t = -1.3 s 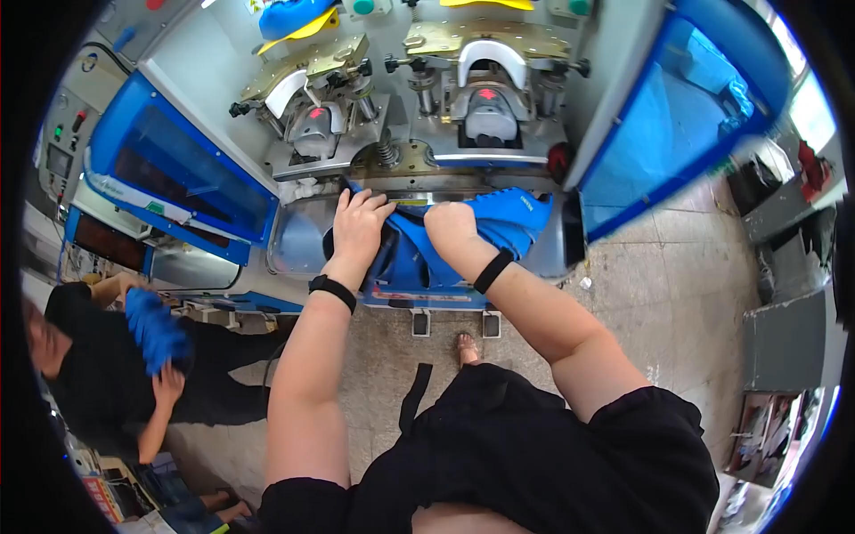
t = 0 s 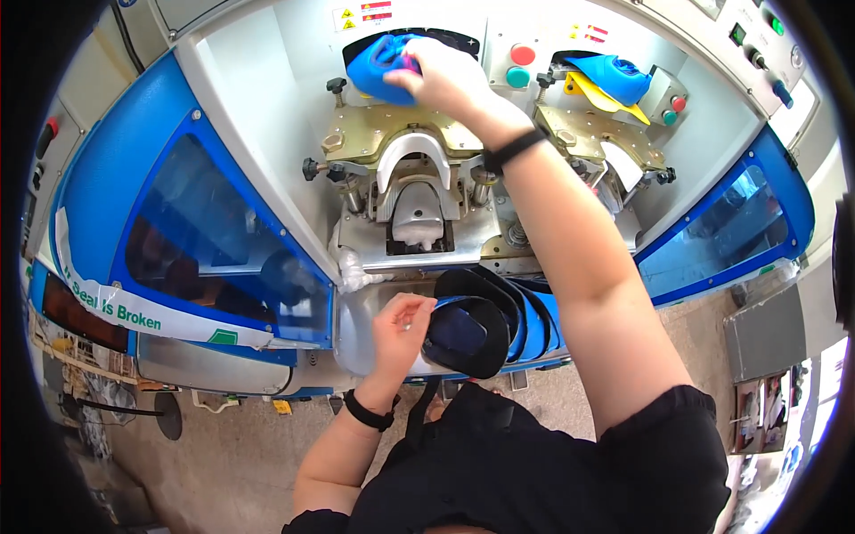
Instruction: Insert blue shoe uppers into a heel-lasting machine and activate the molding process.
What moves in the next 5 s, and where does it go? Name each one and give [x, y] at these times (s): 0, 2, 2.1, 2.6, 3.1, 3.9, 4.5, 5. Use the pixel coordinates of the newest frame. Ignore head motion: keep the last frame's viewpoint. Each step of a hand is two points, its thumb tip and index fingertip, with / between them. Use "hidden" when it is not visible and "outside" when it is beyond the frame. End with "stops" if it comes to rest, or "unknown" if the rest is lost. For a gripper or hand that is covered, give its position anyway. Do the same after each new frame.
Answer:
blue shoe upper: [381, 69] [411, 232] [411, 237] [411, 244] [420, 244] stops
blue shoe upper: [465, 336] [465, 336] [465, 336] [465, 336] [461, 333] [452, 224] [414, 88] [403, 51]
left hand: [431, 304]/[433, 301] [388, 281]/[407, 282] [390, 280]/[408, 284] [388, 284]/[409, 290] [364, 309]/[389, 318] [422, 250]/[430, 227] [369, 101]/[369, 104] [354, 176]/[352, 168]
right hand: [389, 79]/[406, 62] [391, 283]/[399, 238] [393, 267]/[407, 223] [395, 260]/[415, 220] [497, 382]/[483, 357] [493, 348]/[497, 310] [416, 117]/[435, 104] [411, 56]/[441, 28]

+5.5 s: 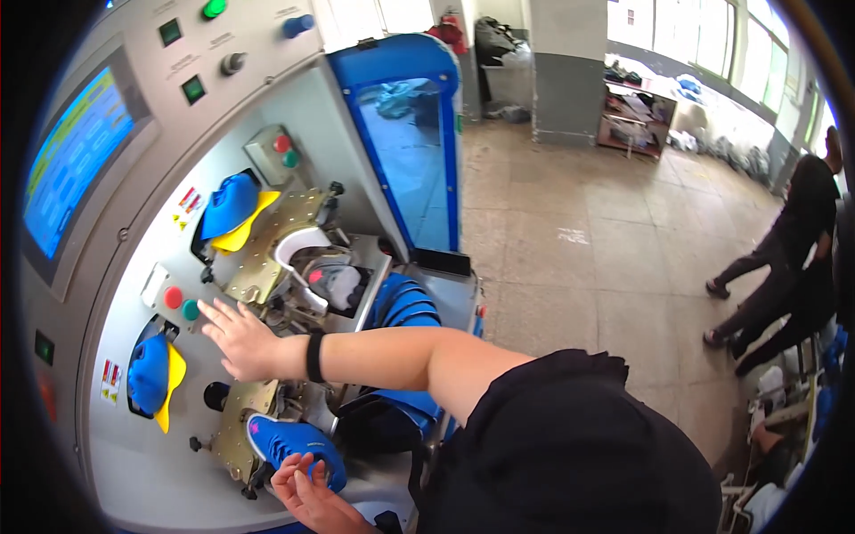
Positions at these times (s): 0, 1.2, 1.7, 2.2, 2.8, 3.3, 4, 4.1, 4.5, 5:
blue shoe upper: [230, 206] [230, 206] [230, 206] [264, 227] [364, 292] [344, 292] stops
stack of blue shoe uppers: [398, 360] [398, 388] [395, 369] [383, 375] stops
left hand: [296, 473]/[294, 466] [436, 419]/[377, 434] [401, 421]/[368, 437] [400, 363]/[397, 361] [393, 328]/[395, 318] [361, 324]/[375, 315] [364, 315]/[376, 311] stops
right hand: [229, 361]/[211, 330] [404, 325]/[395, 300] [288, 202]/[284, 195] [297, 261]/[301, 240] [423, 323]/[419, 306] [359, 311]/[334, 296] [362, 306]/[342, 297] stops

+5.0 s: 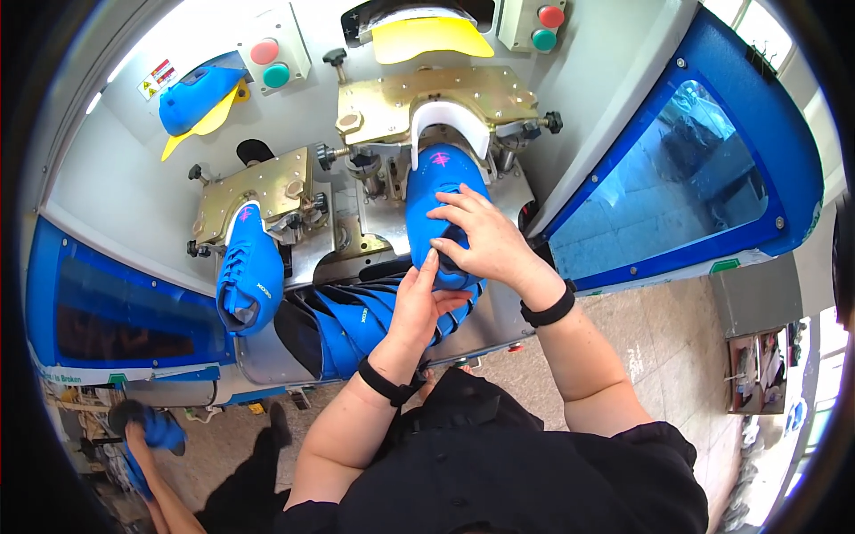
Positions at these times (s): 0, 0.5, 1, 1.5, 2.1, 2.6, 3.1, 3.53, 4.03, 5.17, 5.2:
blue shoe upper: hidden hidden hidden [320, 339] [334, 365] [443, 63] [412, 18] [423, 18] stops
left hand: [430, 251]/[447, 255] [431, 254]/[447, 263] [432, 259]/[450, 269] [315, 338]/[311, 332] [332, 394]/[321, 368] [355, 373]/[353, 359] [340, 372]/[343, 365] [344, 366]/[348, 361] unknown
right hand: [439, 244]/[436, 216] [430, 223]/[439, 187] [433, 224]/[439, 186] [438, 219]/[442, 184] [361, 393]/[347, 351] [475, 129]/[496, 96] [419, 10]/outside [518, 84]/[514, 71] [512, 271]/[509, 311] [470, 347]/[461, 365] [467, 346]/[458, 363]

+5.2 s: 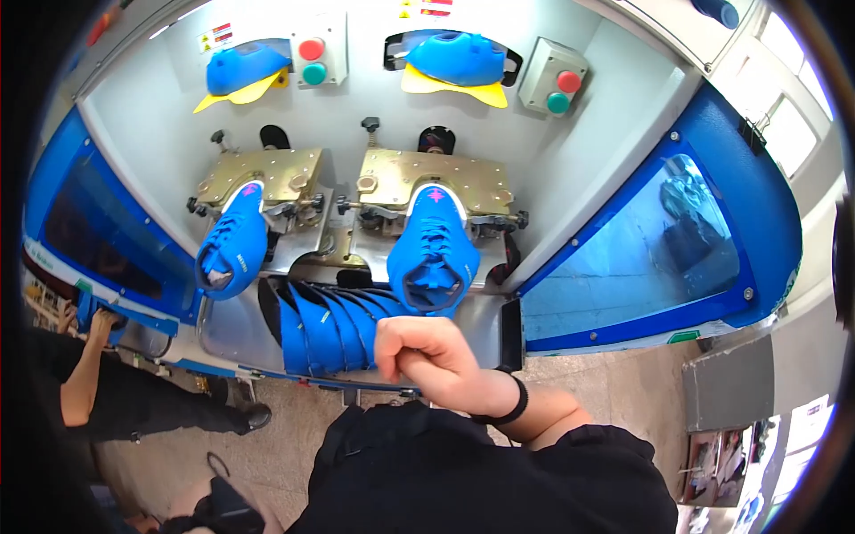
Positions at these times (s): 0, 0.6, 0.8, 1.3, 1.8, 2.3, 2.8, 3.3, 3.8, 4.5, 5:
blue shoe upper: [232, 244] [232, 244] [232, 244] [232, 244] [232, 244] [232, 244] [216, 341] [186, 328] [187, 301] [473, 389] [469, 337]
stack of blue shoe uppers: [345, 328] [345, 328] [345, 328] [334, 329] [372, 327] [349, 335] [296, 328] [330, 328] stops
left hand: outside [132, 435]/[128, 384] [95, 401]/[91, 362] [203, 263]/[227, 263] [315, 363]/[317, 342] [292, 333]/[301, 327] [211, 345]/[227, 355] [244, 334]/[238, 339] [232, 368]/[241, 349] [298, 314]/[318, 317] [291, 319]/[308, 322]
right hand: [406, 360]/[392, 371] [326, 336]/[309, 342] [293, 309]/[280, 310] [310, 321]/[300, 320] [465, 299]/[477, 289] [412, 312]/[422, 313] [317, 331]/[307, 311] [235, 334]/[224, 321] [242, 370]/[262, 287] [445, 438]/[477, 440] [461, 373]/[488, 372]

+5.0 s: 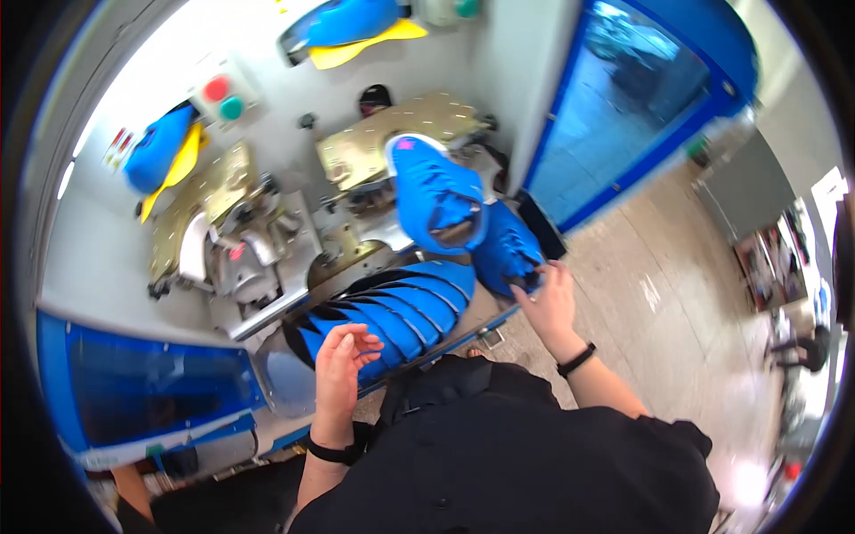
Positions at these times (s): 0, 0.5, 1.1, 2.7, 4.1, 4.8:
blue shoe upper: [508, 251] hidden hidden [461, 294] stops
blue shoe upper: [159, 148] [159, 148] [159, 148] [228, 316] [208, 325] [213, 340]
left hand: [349, 334]/[364, 327] [307, 357]/[320, 355] [239, 389]/[249, 386] [253, 343]/[273, 328] [246, 342]/[270, 330] [256, 336]/[280, 330]
right hand: [519, 287]/[541, 272] [357, 426]/[320, 470] outside [240, 348]/[218, 314] [240, 346]/[237, 305] [243, 327]/[244, 278]

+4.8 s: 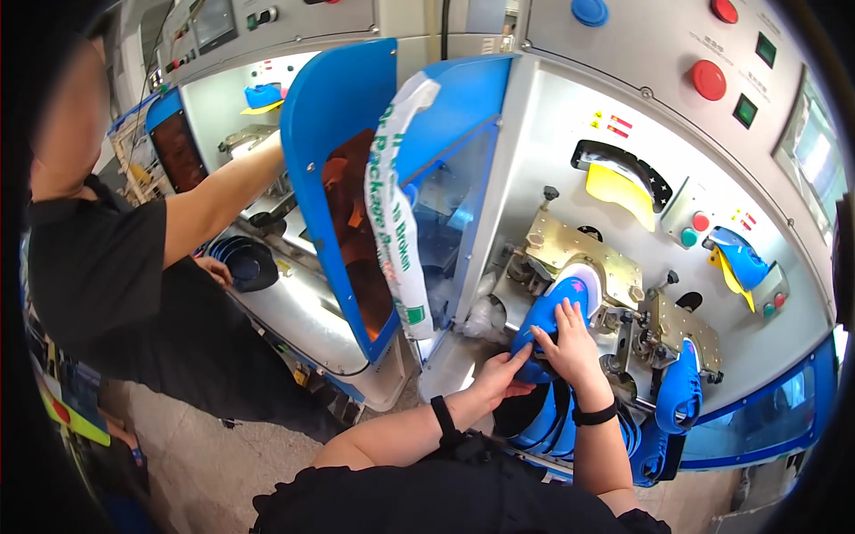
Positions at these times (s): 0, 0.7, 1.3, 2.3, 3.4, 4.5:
blue shoe upper: [550, 324] [552, 331] [574, 322] stops
blue shoe upper: [525, 417] [525, 417] [525, 417] [549, 384] [640, 230] [629, 180]
left hand: [525, 344]/[530, 357] [524, 347]/[527, 362] [472, 358]/[477, 366] [507, 389]/[546, 374] [526, 306]/[550, 295] [536, 344]/[557, 358]
right hand: [535, 331]/[563, 306] [535, 337]/[562, 305] [587, 362]/[589, 356] [633, 406]/[604, 397] [650, 272]/[665, 260] [701, 315]/[695, 319]

